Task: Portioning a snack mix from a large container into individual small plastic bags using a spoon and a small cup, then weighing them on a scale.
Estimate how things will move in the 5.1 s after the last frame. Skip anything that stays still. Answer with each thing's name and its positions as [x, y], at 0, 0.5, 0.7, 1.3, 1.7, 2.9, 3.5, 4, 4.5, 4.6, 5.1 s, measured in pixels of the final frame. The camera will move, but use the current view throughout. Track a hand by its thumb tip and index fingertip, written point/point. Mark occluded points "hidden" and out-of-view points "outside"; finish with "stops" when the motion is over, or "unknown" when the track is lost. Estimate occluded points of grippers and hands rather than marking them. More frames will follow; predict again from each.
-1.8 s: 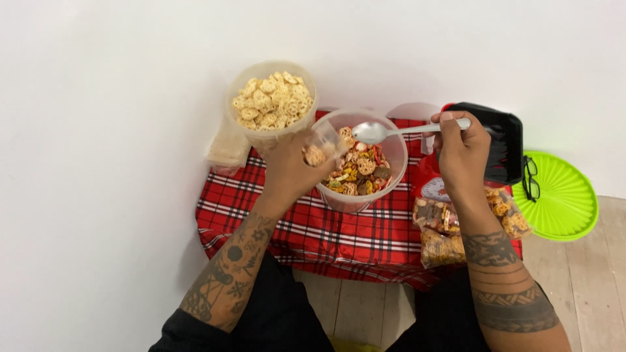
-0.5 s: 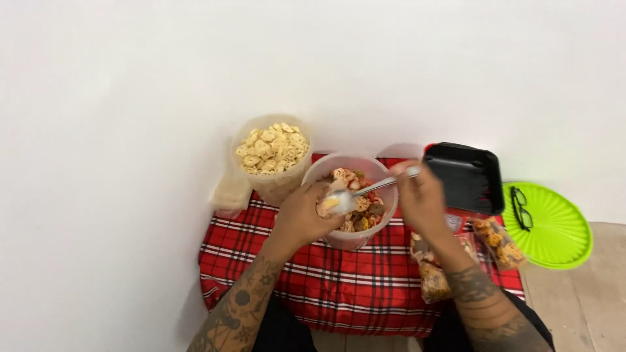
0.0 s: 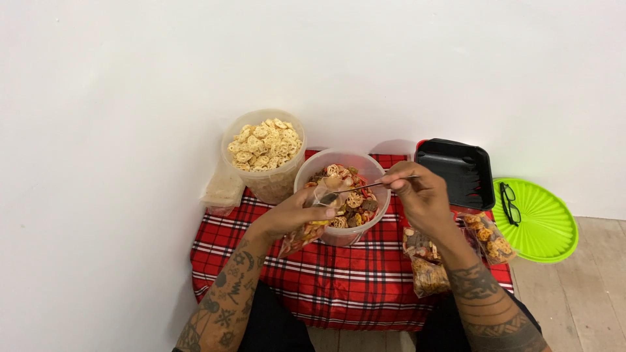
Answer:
metal spoon: [364, 187] [360, 188] [351, 200] [350, 203] [350, 201] [349, 194] [370, 178] [390, 163] [355, 187] [352, 188] [351, 192]
small clear plastic bag of snack mix: [307, 227] [308, 231] [308, 231] [307, 233] [308, 234] [299, 185] [298, 185] [306, 192] stops
left hand: [332, 219]/[339, 208] [323, 224]/[337, 215] [328, 223]/[338, 210] [328, 230]/[341, 213] [328, 230]/[339, 214] [321, 191]/[308, 172] [321, 191]/[306, 174] [325, 202]/[309, 181] [324, 194]/[307, 179] [326, 198]/[308, 179] [328, 201]/[307, 179]
right hand: [393, 180]/[386, 181] [385, 185]/[377, 185] [365, 199]/[360, 198] [367, 203]/[361, 202] [365, 198]/[356, 198] [362, 188]/[360, 184] [397, 168]/[386, 166] [424, 147]/[411, 150] [357, 180]/[361, 183] [354, 180]/[356, 182] [363, 178]/[362, 181]

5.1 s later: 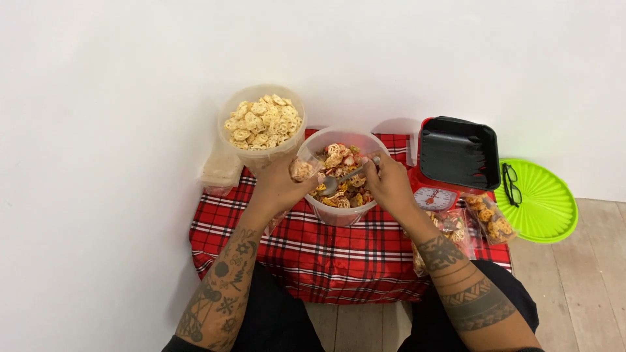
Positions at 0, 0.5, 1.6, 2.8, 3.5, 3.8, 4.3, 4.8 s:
metal spoon: [350, 175] [364, 162] [400, 141] [358, 173] [365, 161] [364, 159] [361, 158] [368, 153]
small clear plastic bag of snack mix: [301, 172] [300, 172] [315, 207] [315, 218] [321, 191] [325, 180] [324, 174] [332, 175]
left hand: [327, 184]/[305, 161] [327, 182]/[302, 161] [337, 174]/[340, 194] [337, 216]/[349, 204] [351, 195]/[343, 176] [346, 191]/[333, 163] [348, 184]/[330, 155] [354, 186]/[334, 155]
right hand: [363, 161]/[362, 164] [387, 149]/[379, 151] [444, 128]/[429, 133] [377, 164]/[373, 161] [386, 155]/[385, 156] [382, 157]/[379, 154] [381, 152]/[376, 154] [381, 144]/[378, 147]

